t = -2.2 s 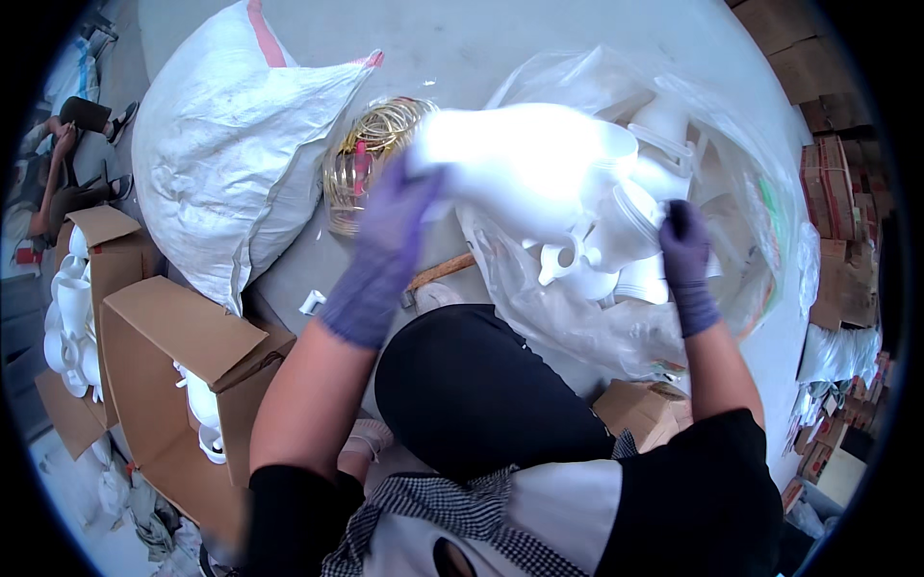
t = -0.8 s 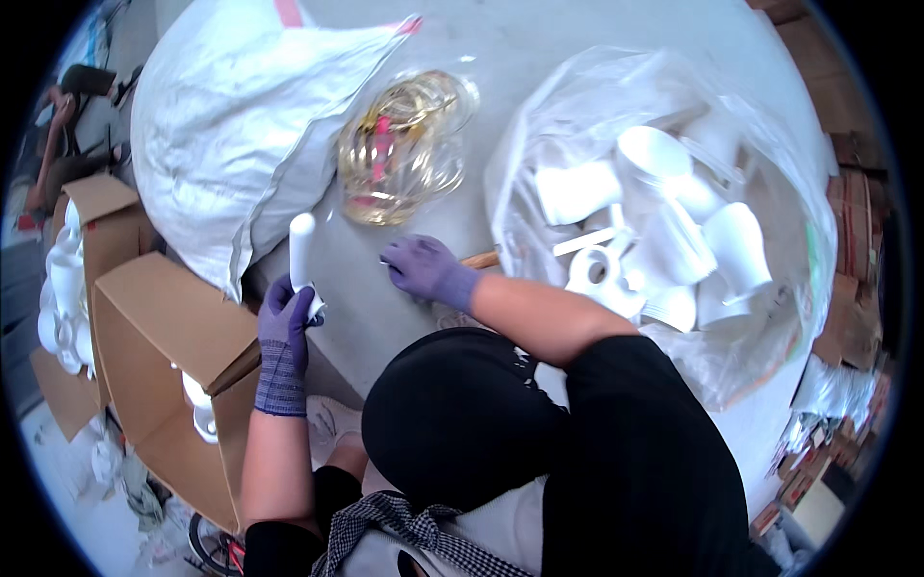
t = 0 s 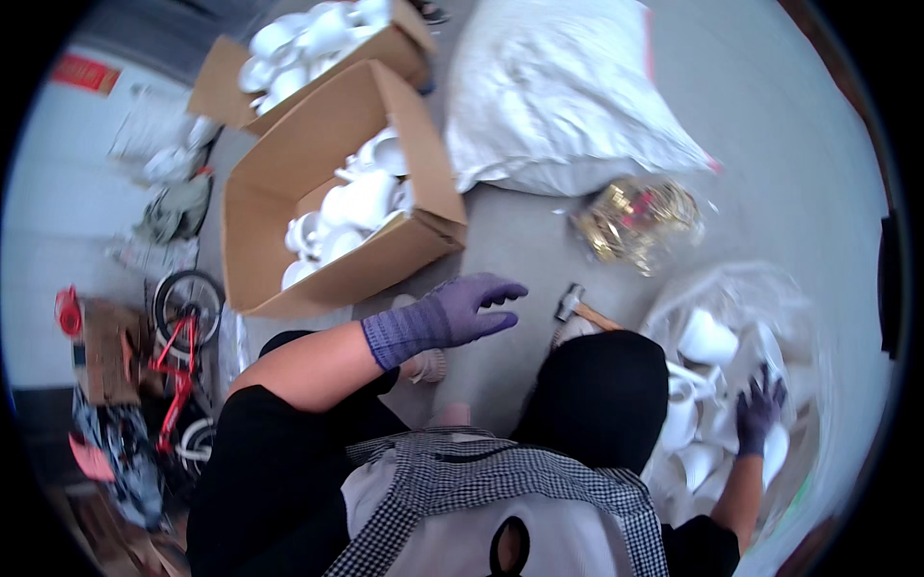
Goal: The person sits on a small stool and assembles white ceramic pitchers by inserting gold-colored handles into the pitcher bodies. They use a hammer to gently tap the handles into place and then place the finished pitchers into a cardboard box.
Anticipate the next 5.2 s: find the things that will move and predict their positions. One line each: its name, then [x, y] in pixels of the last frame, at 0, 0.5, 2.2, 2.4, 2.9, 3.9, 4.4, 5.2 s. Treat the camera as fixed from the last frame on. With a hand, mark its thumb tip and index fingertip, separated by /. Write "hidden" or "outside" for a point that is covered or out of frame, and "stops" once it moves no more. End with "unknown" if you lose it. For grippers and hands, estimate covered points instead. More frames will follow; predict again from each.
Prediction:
wooden-handled hammer: [589, 313] [589, 313] [595, 319] [603, 320] [585, 258] [570, 275] [573, 270] [574, 266]
white pitcher: [370, 195] [369, 178] [524, 260] [518, 253] stops
left hand: [512, 322]/[521, 292] [396, 195]/[372, 161] [523, 266]/[513, 231] [528, 291]/[526, 250] [522, 288]/[530, 254] [517, 283]/[527, 248] stops
right hand: [744, 397]/[755, 382] [684, 366]/[694, 346] [622, 344]/[627, 333] [628, 349]/[631, 337] [584, 288]/[588, 297] [579, 299]/[589, 307] [578, 295]/[585, 304] [582, 291]/[590, 298]

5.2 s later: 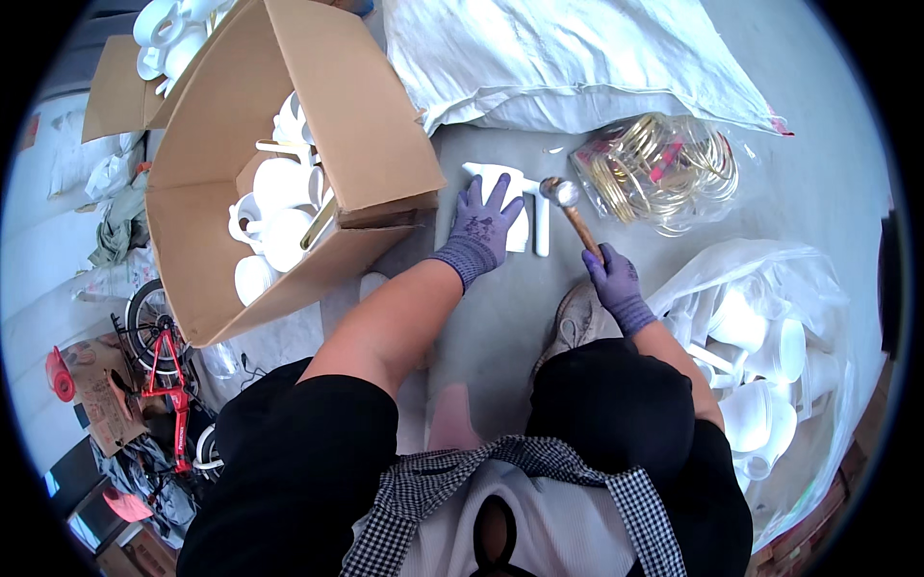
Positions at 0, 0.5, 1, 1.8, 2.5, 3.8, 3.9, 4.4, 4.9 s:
wooden-handled hammer: [575, 221] [566, 225] [588, 256] [586, 254] [586, 254] [619, 271] [620, 275] [585, 249] [607, 263]
white pitcher: [498, 206] [499, 203] [478, 207] [525, 312] [523, 330] [494, 243] [495, 242] [511, 238] [504, 239]
gold handle strip with red backing: hidden hidden [531, 205] [574, 273] [550, 273] hidden hidden hidden [560, 194]
left hand: [496, 237]/[518, 198] [495, 234]/[516, 196] [447, 232]/[464, 189] [531, 309]/[534, 252] [538, 282]/[521, 272] [521, 280]/[498, 220] [517, 281]/[492, 223] [524, 280]/[516, 224] [514, 280]/[506, 224]
right hand: [585, 254]/[595, 258] [573, 254]/[586, 260] [601, 291]/[614, 288] [561, 290]/[563, 273] [558, 282]/[552, 276] [614, 305]/[619, 301] [614, 304]/[620, 308] [589, 267]/[602, 270] [607, 282]/[621, 279]

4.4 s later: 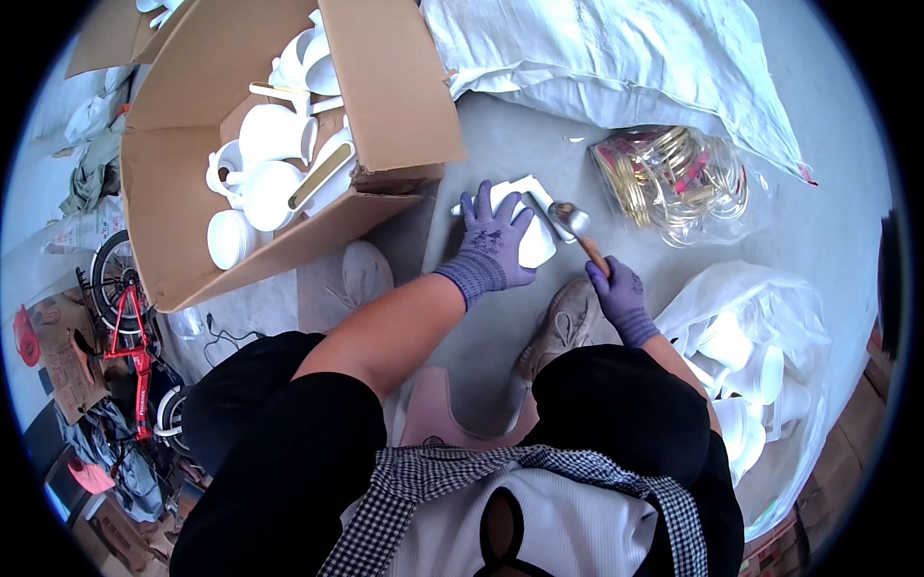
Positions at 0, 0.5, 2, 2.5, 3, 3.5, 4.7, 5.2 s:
wooden-handled hammer: [588, 245] [607, 263] [613, 286] stops
white pitcher: [515, 222] [508, 223] [578, 258] [578, 258] [578, 258] [578, 258] [465, 248] [778, 415]
gold handle strip with red backing: hidden [575, 186] [666, 323] [695, 342] [713, 358] [794, 216] [743, 212] [743, 212]
left hand: [524, 269]/[523, 209] [515, 267]/[513, 208] [644, 334]/[640, 352] [650, 342]/[644, 354] [667, 348]/[661, 361] [561, 284]/[560, 248] [412, 257]/[411, 230] [735, 369]/[762, 295]
right hand: [592, 265]/[602, 269] [607, 282]/[620, 282] [726, 252]/[694, 230] [749, 283]/[734, 241] [753, 293]/[727, 271] [805, 233]/[797, 220] [559, 223]/[559, 220] [747, 445]/[753, 445]

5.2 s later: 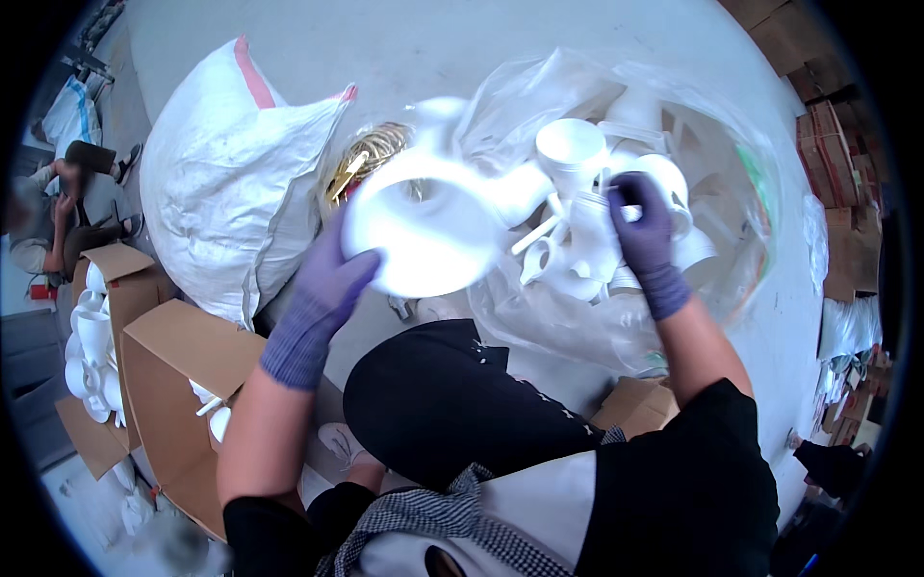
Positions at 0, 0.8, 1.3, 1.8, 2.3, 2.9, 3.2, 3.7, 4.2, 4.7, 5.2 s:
wooden-handled hammer: [426, 286] [426, 286] [426, 286] [435, 288] [417, 286] [405, 277] [378, 271] [383, 291] [426, 275] [432, 263] [432, 263]
white pitcher: hidden hidden [203, 379] [173, 428] [331, 331] [329, 322] [333, 321] [333, 321] [329, 329] [326, 340] [333, 355]
gold handle strip with red backing: hidden hidden hidden hidden hidden hidden hidden hidden [374, 283] [374, 283] [350, 304]
left hand: [384, 263]/[372, 205] [323, 429]/[306, 404] [220, 372]/[196, 365] [175, 457]/[156, 446] [335, 366]/[303, 345] [358, 316]/[322, 305] [362, 315]/[329, 302] [362, 316]/[329, 303] [351, 330]/[318, 316] [350, 360]/[308, 336] [322, 378]/[302, 358]
right hand: [609, 200]/[614, 191] [683, 162]/[685, 149] [484, 270]/[461, 240] [465, 274]/[462, 266] [456, 287]/[453, 273] [436, 290]/[445, 287] [400, 291]/[412, 288] [406, 299]/[419, 290] [453, 281]/[460, 270] [419, 292]/[407, 272] [366, 303]/[363, 295]

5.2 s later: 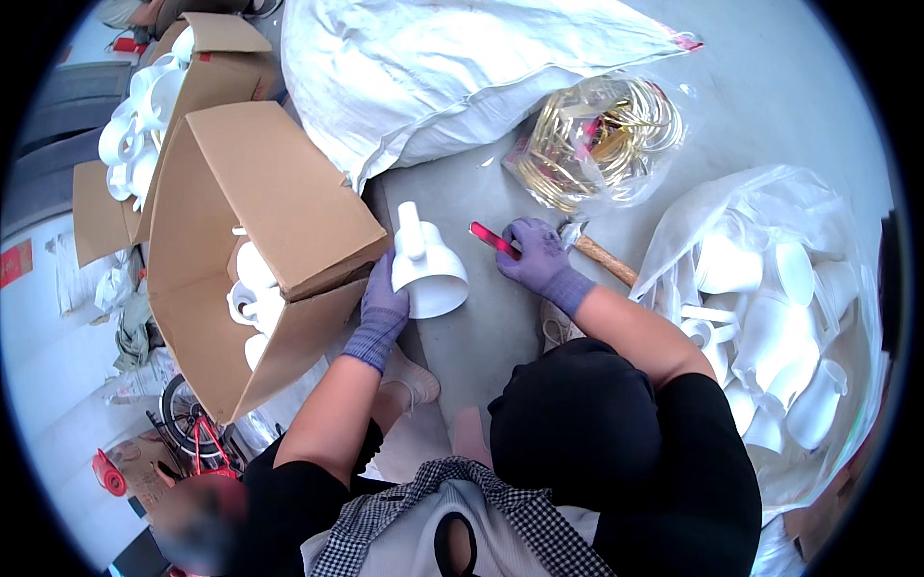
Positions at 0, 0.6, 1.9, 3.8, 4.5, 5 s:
wooden-handled hammer: [596, 252] [596, 252] [596, 252] [555, 246] [530, 245] [536, 257]
white pitcher: [427, 270] [512, 237] hidden hidden hidden hidden
gold handle strip with red backing: [495, 241] [671, 159] hidden hidden hidden hidden
white pitcher: [256, 265] [256, 265] [266, 265] [473, 243] stops
left hand: [400, 288]/[390, 251] [447, 264]/[439, 207] [261, 255]/[236, 255] [496, 272]/[485, 227] stops
right hand: [511, 249]/[512, 237] [555, 303]/[592, 173] [658, 299]/[657, 261] [575, 288]/[586, 292] [568, 284]/[582, 281] [579, 286]/[590, 284]

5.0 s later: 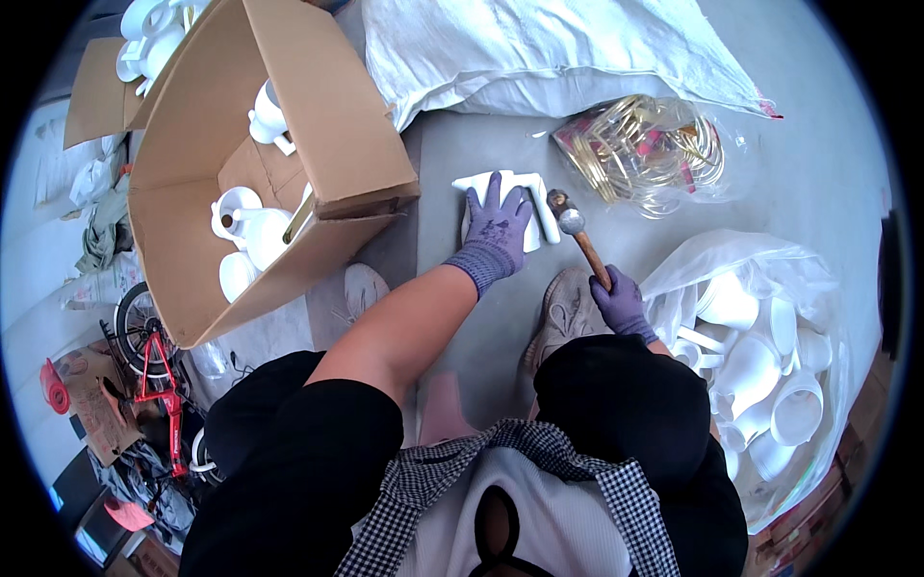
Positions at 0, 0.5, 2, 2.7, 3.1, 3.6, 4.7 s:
white pitcher: [504, 211] [490, 233] [525, 326] [515, 336] [514, 339] [484, 303] [746, 348]
gold handle strip with red backing: hidden hidden [561, 266] [543, 255] [577, 280] [680, 194] [759, 232]
left hand: [517, 248]/[524, 203] [473, 271]/[500, 230] [521, 298]/[517, 266] [518, 295]/[515, 285] [525, 297]/[518, 278] [471, 276]/[472, 250] [545, 290]/[553, 181]
right hand: [595, 282]/[604, 283] [575, 249]/[587, 228] [546, 284]/[564, 271] [541, 263]/[548, 261] [557, 256]/[563, 255] [733, 203]/[725, 185] [773, 379]/[802, 332]

